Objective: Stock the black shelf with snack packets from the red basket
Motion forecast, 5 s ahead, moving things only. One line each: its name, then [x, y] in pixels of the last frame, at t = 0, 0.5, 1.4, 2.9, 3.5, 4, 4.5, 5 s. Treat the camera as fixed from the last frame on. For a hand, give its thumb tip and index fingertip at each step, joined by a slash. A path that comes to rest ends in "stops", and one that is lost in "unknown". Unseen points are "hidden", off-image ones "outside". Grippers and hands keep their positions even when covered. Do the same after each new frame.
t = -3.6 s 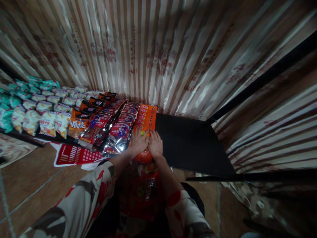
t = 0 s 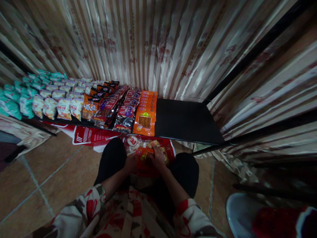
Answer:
orange snack packet: [146, 160] [147, 159] [153, 155] [178, 146] [168, 143] [158, 144] [154, 144] [151, 138]
left hand: [138, 157]/[141, 157] [136, 150]/[140, 151] [142, 138]/[142, 135] [173, 137]/[174, 133] [171, 142]/[170, 141] [156, 135]/[154, 136] [153, 133]/[152, 132] [147, 131]/[144, 124]
right hand: [153, 156]/[153, 147] [153, 155]/[152, 152] [160, 150]/[157, 155] [176, 148]/[174, 145] [164, 150]/[165, 140] [166, 146]/[168, 138] [163, 142]/[163, 138] [161, 135]/[163, 131]

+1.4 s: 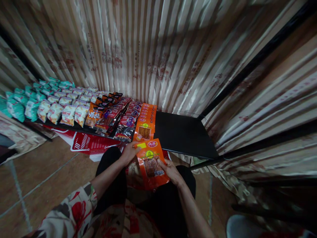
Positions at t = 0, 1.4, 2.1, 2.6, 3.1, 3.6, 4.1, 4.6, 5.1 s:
orange snack packet: [152, 165] [176, 156] [166, 153] [157, 154] [152, 154] [150, 148] [148, 142] [146, 139] [146, 137]
left hand: [141, 148]/[141, 144] [170, 148]/[172, 144] [168, 153]/[168, 152] [155, 146]/[153, 146] [153, 143]/[151, 143] [146, 141]/[143, 134] [143, 137]/[144, 133] stops
right hand: [158, 160]/[156, 165] [174, 158]/[171, 156] [162, 160]/[163, 151] [164, 156]/[166, 149] [162, 152]/[162, 148] [159, 145]/[161, 142] [155, 138]/[157, 135] [153, 136]/[155, 133] [153, 135]/[154, 132]

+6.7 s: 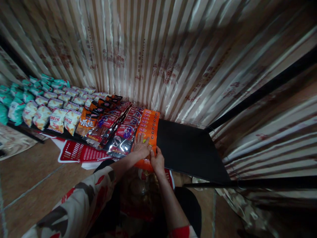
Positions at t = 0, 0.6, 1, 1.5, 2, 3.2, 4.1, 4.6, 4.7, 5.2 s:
right hand: [152, 149]/[156, 146] [152, 149]/[155, 145] [152, 150]/[155, 147] [152, 154]/[154, 149] [154, 149]/[153, 145] [154, 143]/[152, 139] [159, 159]/[156, 152] [157, 161]/[155, 154] [157, 161]/[156, 154] [164, 173]/[161, 167]

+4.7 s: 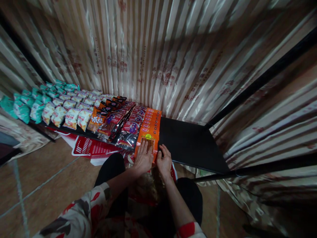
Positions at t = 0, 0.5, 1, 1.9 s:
left hand: [151, 156]/[152, 147] [150, 178]/[155, 173] [153, 142]/[153, 135] [155, 143]/[154, 134]
right hand: [160, 152]/[159, 146] [166, 162]/[164, 157] [166, 136]/[164, 133] [162, 128]/[161, 126]

